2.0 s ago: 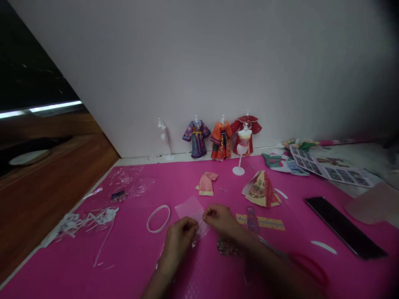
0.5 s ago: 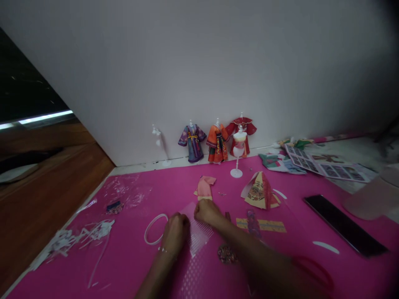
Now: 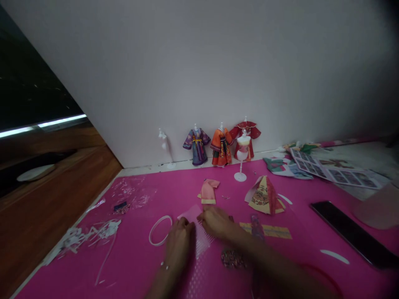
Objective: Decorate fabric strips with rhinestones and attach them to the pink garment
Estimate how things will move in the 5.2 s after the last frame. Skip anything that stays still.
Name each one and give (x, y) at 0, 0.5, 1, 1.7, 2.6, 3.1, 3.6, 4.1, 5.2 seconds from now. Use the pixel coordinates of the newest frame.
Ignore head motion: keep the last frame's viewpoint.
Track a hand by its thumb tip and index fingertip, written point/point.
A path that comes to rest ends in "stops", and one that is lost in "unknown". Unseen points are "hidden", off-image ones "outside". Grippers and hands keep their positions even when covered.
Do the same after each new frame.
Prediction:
pink doll garment with yellow cuffs: (209, 191) (209, 191) (209, 191) (209, 191) (209, 191) (209, 191) (210, 188) (209, 187) (222, 254)
red-handled scissors: (315, 275) (315, 275) (307, 273) (297, 270) (333, 260) (321, 240) (308, 221) (299, 215) (304, 218)
oval floral fabric piece: (235, 259) (235, 259) (235, 259) (235, 255) (221, 243) (219, 208) stops
left hand: (191, 230)/(195, 234) (189, 230)/(194, 229) (191, 225)/(192, 226) (227, 262)/(230, 250) (219, 250)/(218, 236) (221, 212)/(217, 206) (208, 190)/(204, 186) (209, 182)/(206, 180) (212, 244)/(212, 251)
right hand: (199, 224)/(199, 218) (201, 221)/(202, 215) (245, 221)/(233, 215) (314, 286)/(300, 268) (337, 274)/(332, 259) (323, 250)/(320, 240) (313, 229)/(311, 226) (305, 221)/(302, 218) (238, 277)/(228, 248)

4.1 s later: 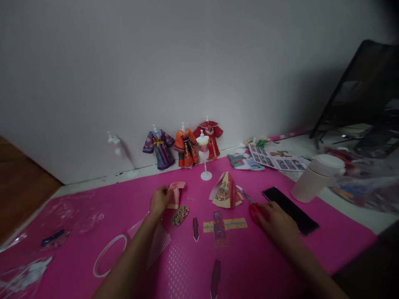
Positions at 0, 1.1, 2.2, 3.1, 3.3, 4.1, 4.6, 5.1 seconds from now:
pink doll garment with yellow cuffs: (175, 193) (172, 273) (183, 283) (179, 264) (179, 262) (180, 273) (180, 276) (180, 276)
pointed maroon fabric strip: (215, 279) (215, 279) (215, 279) (215, 279) (215, 279) (236, 256) (207, 230) (206, 229)
left hand: (174, 188)/(171, 186) (151, 268)/(156, 274) (162, 292)/(166, 288) outside/(200, 295) (202, 293)/(207, 289) (217, 293)/(220, 271) (213, 297)/(221, 281) (214, 295)/(220, 279)
right hand: (257, 211)/(256, 208) (181, 297)/(179, 263) outside (229, 277)/(219, 283) (226, 260)/(224, 264) (239, 253)/(234, 252) (205, 218)/(201, 216) (201, 229)/(197, 235)

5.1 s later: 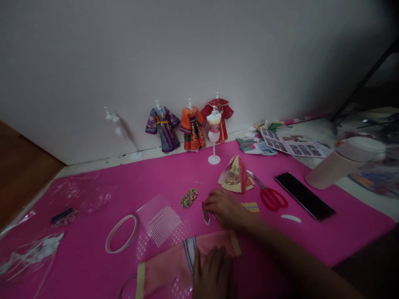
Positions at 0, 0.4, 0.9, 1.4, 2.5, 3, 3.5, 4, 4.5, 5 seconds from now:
pink doll garment with yellow cuffs: (190, 255) (190, 255) (190, 255) (190, 255) (190, 255) (190, 255) (190, 255) (200, 254) (208, 254) (209, 257)
pointed maroon fabric strip: (215, 211) (214, 210) (208, 208) hidden (207, 204) stops
left hand: (224, 271)/(230, 258) (230, 272)/(230, 259) (227, 272)/(229, 259) (225, 270)/(229, 258) (228, 281)/(234, 261) (248, 298)/(240, 259) outside/(243, 260) outside (204, 296)/(208, 274) (195, 248)/(199, 251)
right hand: (211, 211)/(206, 218) (212, 206)/(205, 207) (210, 206)/(206, 211) (207, 213)/(200, 218) (237, 231)/(229, 218) (237, 229)/(235, 220) (237, 232)/(237, 226) (241, 234)/(243, 234) (252, 246)/(245, 245) (225, 265)/(216, 266)

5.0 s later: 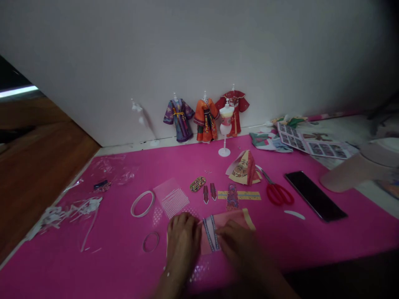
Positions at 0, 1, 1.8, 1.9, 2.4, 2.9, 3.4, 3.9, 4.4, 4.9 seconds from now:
pink doll garment with yellow cuffs: (211, 233) (237, 252) (241, 280) (241, 281) (235, 279) (229, 274) (225, 271) (227, 270) (236, 267) (238, 262)
left hand: (199, 222)/(202, 226) (231, 260)/(247, 250) (235, 267)/(234, 275) (236, 270)/(235, 274) (234, 266)/(230, 276) (221, 265)/(212, 272) (211, 262)/(205, 266) (211, 258)/(205, 265) (220, 241)/(226, 257) (238, 253)/(232, 263)
right hand: (223, 239)/(215, 239) (241, 257)/(241, 260) (245, 265)/(244, 270) (245, 265)/(243, 271) (247, 265)/(249, 270) (244, 265)/(249, 263) (246, 259)/(250, 260) (253, 258)/(254, 262) (247, 249)/(251, 258) (237, 248)/(242, 253)

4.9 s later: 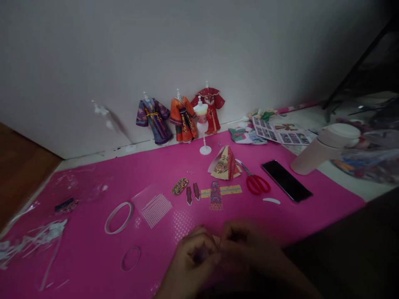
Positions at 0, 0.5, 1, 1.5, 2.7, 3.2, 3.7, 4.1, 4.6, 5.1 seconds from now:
pink doll garment with yellow cuffs: (221, 262) (228, 261) (229, 259) (231, 259) (213, 247) (217, 254) (217, 255) (214, 251) (212, 247) (215, 246)
left hand: (219, 254)/(213, 265) (218, 262)/(213, 270) (216, 269)/(213, 273) (228, 280)/(224, 273) (212, 243)/(214, 244) (220, 272)/(223, 261) (218, 279)/(221, 264) (215, 275)/(211, 272) (218, 260)/(214, 264) (219, 258)/(213, 270)
right hand: (218, 249)/(224, 252) (223, 236)/(232, 246) (231, 227)/(238, 238) (233, 215)/(242, 233) (223, 233)/(226, 240) (220, 231)/(220, 237) (223, 238)/(224, 243) (221, 234)/(220, 238) (222, 254)/(223, 263) (224, 258)/(227, 263)

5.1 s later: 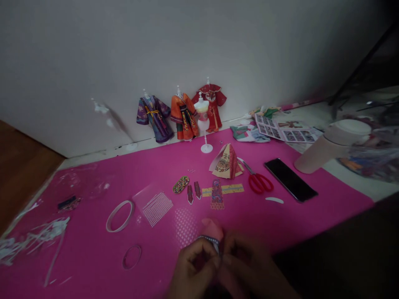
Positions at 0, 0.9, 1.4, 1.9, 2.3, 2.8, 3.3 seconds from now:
pink doll garment with yellow cuffs: (216, 246) (227, 253) (235, 258) (238, 257) (237, 257) (222, 246) (220, 243)
left hand: (220, 259)/(214, 271) (223, 264)/(217, 270) (225, 269)/(221, 273) (226, 272)/(222, 268) (221, 280)/(217, 268) (231, 274)/(229, 271) (227, 279)/(227, 277)
right hand: (225, 259)/(228, 264) (231, 246)/(237, 254) (237, 243)/(238, 247) unknown

